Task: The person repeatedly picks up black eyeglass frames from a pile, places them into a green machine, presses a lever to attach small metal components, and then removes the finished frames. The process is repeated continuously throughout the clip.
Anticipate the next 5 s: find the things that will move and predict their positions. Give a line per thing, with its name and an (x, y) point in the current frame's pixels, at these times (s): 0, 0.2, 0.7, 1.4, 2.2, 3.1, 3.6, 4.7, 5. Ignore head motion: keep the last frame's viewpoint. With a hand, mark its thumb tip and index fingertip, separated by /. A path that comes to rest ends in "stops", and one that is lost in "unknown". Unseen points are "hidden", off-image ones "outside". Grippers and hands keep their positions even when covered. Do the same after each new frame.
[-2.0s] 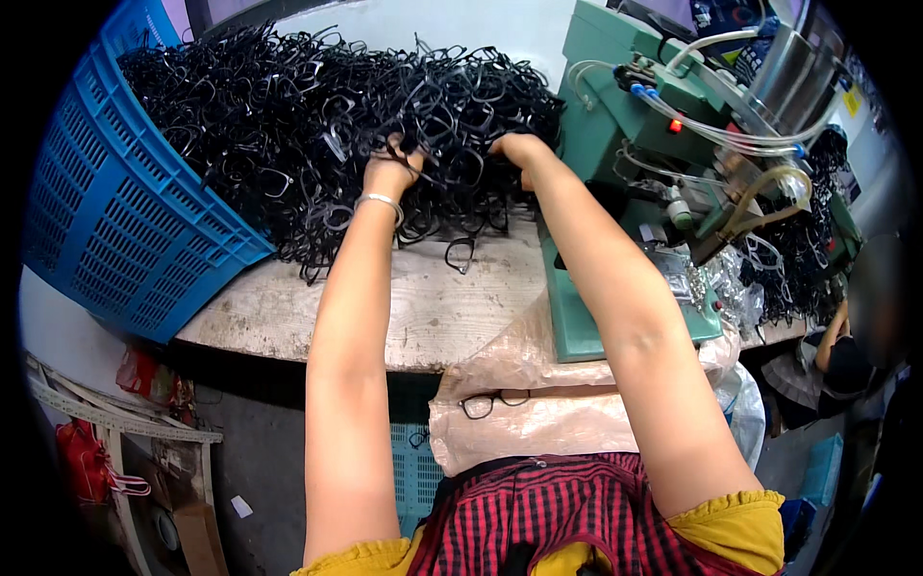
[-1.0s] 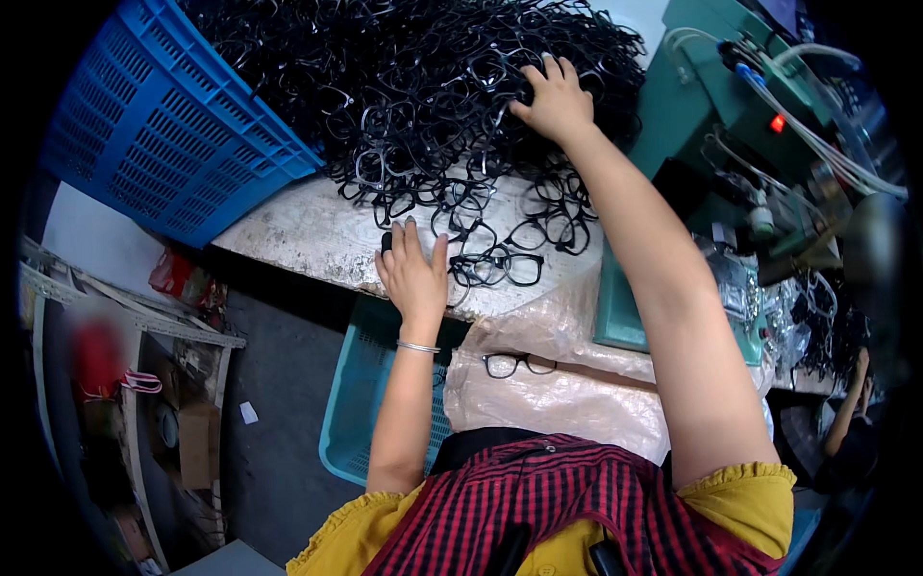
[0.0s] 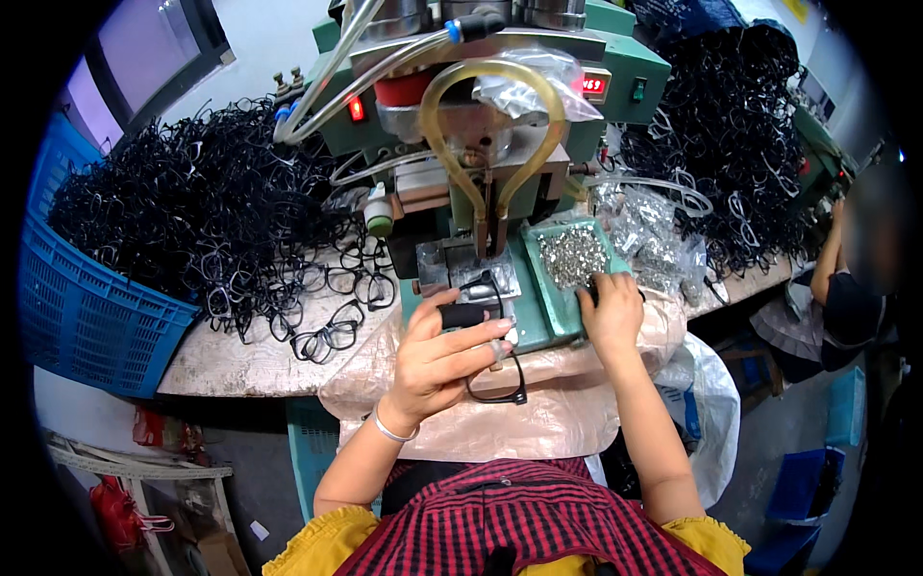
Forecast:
black eyeglass frame: (493, 340) (495, 337) (499, 344) (495, 337) (495, 337) (423, 405) (402, 424) (400, 431) (400, 431)
black eyeglass frame: hidden hidden hidden (338, 322) (358, 320) (477, 343) (455, 400) stops
black eyeglass frame: hidden hidden hidden hidden hidden (351, 319) (351, 319) (358, 320) (339, 253)
left hand: (492, 363)/(499, 354) (487, 358)/(502, 346) (489, 356)/(502, 347) (334, 333)/(328, 313) (324, 286)/(350, 290) (497, 320)/(515, 327) (394, 468)/(390, 440) (335, 293)/(352, 301) (343, 237)/(359, 231)
right hand: (586, 291)/(598, 280) (579, 269)/(584, 267) (583, 207)/(585, 203) (588, 257)/(587, 250) (502, 266)/(517, 235) (570, 274)/(574, 271) (578, 275)/(578, 270) (509, 263)/(527, 232) (491, 273)/(511, 235)

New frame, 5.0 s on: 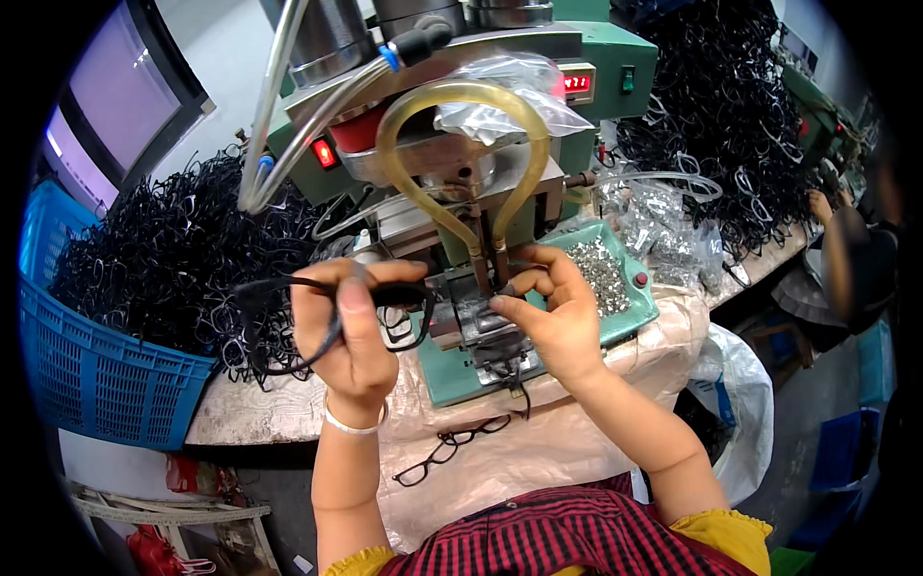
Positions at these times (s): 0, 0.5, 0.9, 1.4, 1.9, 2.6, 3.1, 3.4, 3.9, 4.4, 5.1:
black eyeglass frame: (332, 317) (369, 328) (507, 368) (497, 380) (505, 381) stops
black eyeglass frame: hidden hidden hidden hidden (315, 327) (358, 336) (314, 305) (334, 303) (335, 294) (513, 373) (530, 365)
left hand: (335, 295)/(353, 284) (385, 328)/(403, 323) (515, 348)/(530, 363) (510, 378)/(526, 394) (329, 329)/(323, 309) (348, 323)/(362, 329) (341, 313)/(340, 278) (367, 307)/(361, 286) (369, 307)/(368, 282) (510, 391)/(520, 377) (513, 386)/(522, 374)
right hand: (501, 302)/(517, 258) (523, 343)/(529, 275) (608, 280)/(614, 276) (575, 257)/(579, 249) (571, 251)/(573, 245) (525, 283)/(533, 251) (498, 296)/(509, 249) (492, 300)/(513, 243) (497, 302)/(523, 241) (622, 280)/(633, 250) (571, 277)/(568, 270)

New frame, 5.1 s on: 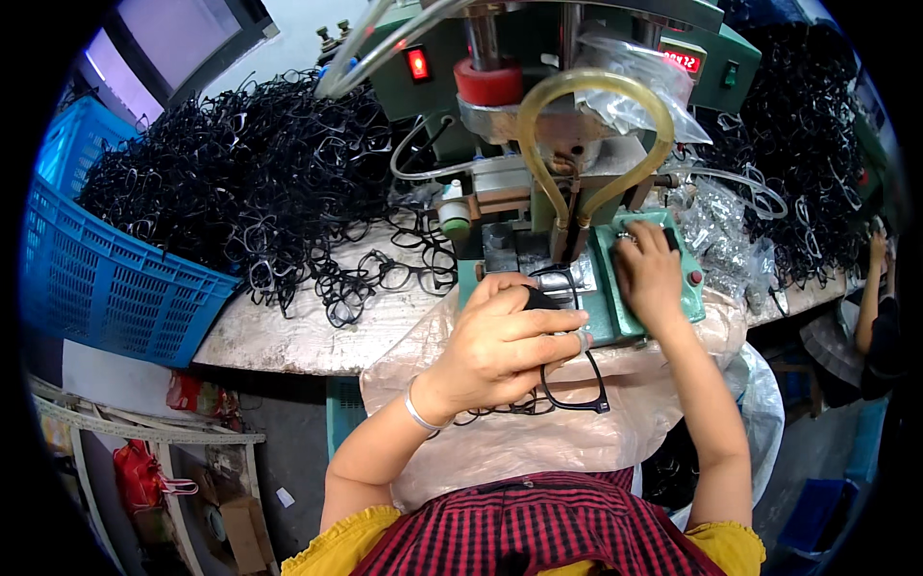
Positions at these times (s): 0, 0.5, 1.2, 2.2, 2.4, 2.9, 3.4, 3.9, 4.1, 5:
black eyeglass frame: (568, 340) (520, 402) (520, 402) (520, 402) (520, 402) (520, 402) hidden hidden hidden hidden
black eyeglass frame: hidden (423, 251) (372, 275) (568, 338) stops
black eyeglass frame: hidden hidden hidden hidden hidden hidden (355, 271) (410, 289) (395, 280) (571, 341)
left hand: (558, 357)/(571, 346) (424, 244)/(429, 238) (382, 260)/(383, 264) (557, 358)/(563, 349) (557, 358)/(568, 344) (313, 218)/(302, 208) (362, 273)/(360, 268) (403, 271)/(408, 269) (397, 285)/(398, 272) (537, 387)/(548, 371)
right hand: (628, 260)/(627, 251) (642, 258)/(645, 248) (615, 281)/(622, 262) (644, 271)/(652, 259) (650, 269)/(656, 263) (656, 255)/(655, 246) (691, 316)/(692, 307) (579, 259)/(598, 226) (571, 260)/(591, 218) (657, 259)/(658, 251)

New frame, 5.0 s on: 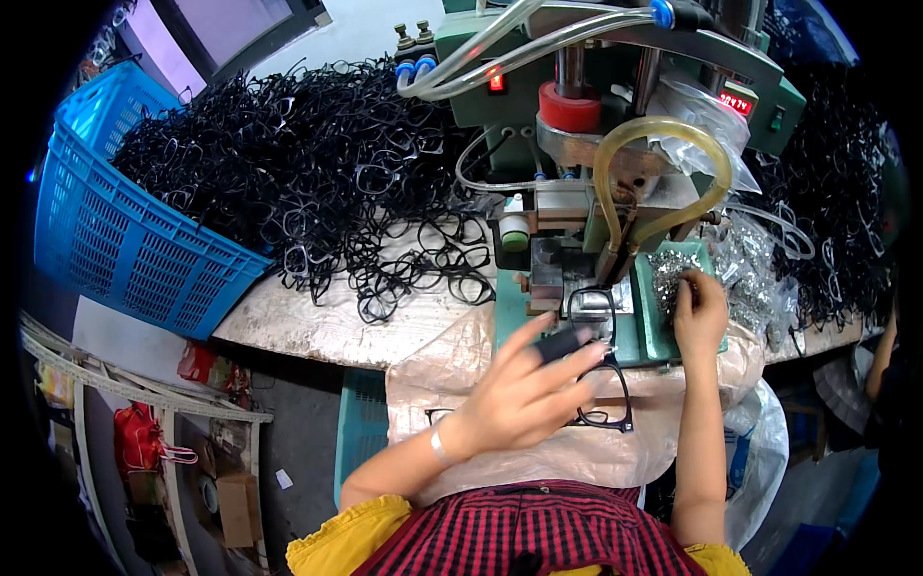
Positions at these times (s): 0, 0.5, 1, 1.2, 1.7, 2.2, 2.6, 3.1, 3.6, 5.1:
black eyeglass frame: (598, 359) (537, 408) (537, 408) (537, 408) (537, 408) (537, 408) (537, 408) (537, 408) (537, 408) hidden
black eyeglass frame: hidden (432, 246) (437, 287) (461, 278) (515, 209) (525, 297) (538, 238) (611, 341) (598, 369) (598, 369)
black eyeglass frame: hidden hidden hidden hidden hidden hidden hidden hidden (325, 231) (441, 271)
left hand: (569, 400)/(583, 385) (442, 246)/(425, 249) (432, 266)/(429, 267) (436, 272)/(445, 266) (475, 245)/(484, 226) (486, 308)/(489, 276) (506, 265)/(502, 245) (584, 378)/(605, 364) (350, 238)/(355, 219) (468, 234)/(504, 239)
right hand: (690, 287)/(692, 280) (667, 273)/(669, 264) (694, 334)/(695, 321) (625, 279)/(643, 248) (614, 290)/(640, 242) (606, 282)/(640, 242) (601, 292)/(640, 244) (708, 333)/(721, 313) (685, 296)/(685, 289) (617, 298)/(645, 246)

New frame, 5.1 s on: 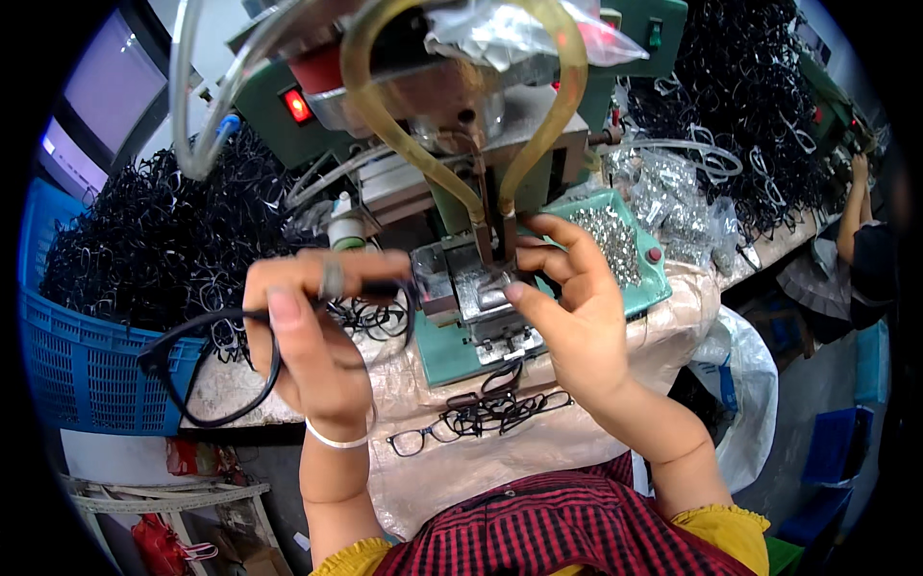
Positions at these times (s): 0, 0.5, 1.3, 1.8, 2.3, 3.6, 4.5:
black eyeglass frame: (277, 343) (514, 356) (517, 357) (517, 357) (517, 357) hidden hidden
black eyeglass frame: hidden hidden (308, 314) (310, 281) (346, 349) (560, 362) (439, 336)
left hand: (288, 298)/(340, 282) (528, 332)/(544, 351) (323, 305)/(323, 301) (323, 282)/(323, 279) (318, 327)/(333, 324) (522, 339)/(553, 349) (298, 300)/(295, 280)
right hand: (512, 290)/(531, 223) (607, 256)/(612, 247) (583, 225)/(584, 213) (639, 293)/(637, 283) (519, 266)/(522, 244) (585, 245)/(580, 233) (631, 285)/(634, 276)

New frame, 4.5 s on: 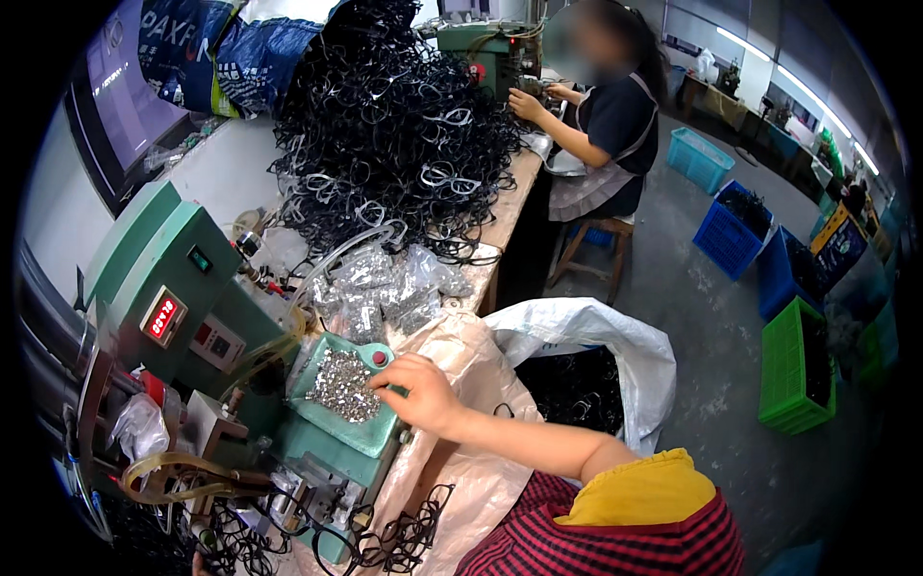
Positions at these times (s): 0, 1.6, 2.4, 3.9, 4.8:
black eyeglass frame: hidden (343, 512) (360, 494) hidden hidden
black eyeglass frame: hidden hidden outside (340, 515) (360, 507)
left hand: (220, 572)/(206, 561) (311, 510)/(345, 512) (242, 575)/outside (308, 497)/(334, 501) (173, 540)/(176, 533)
right hand: (374, 398)/(370, 391) (370, 398)/(365, 384) (339, 384)/(335, 378) (342, 393)/(340, 383) (330, 381)/(324, 376)

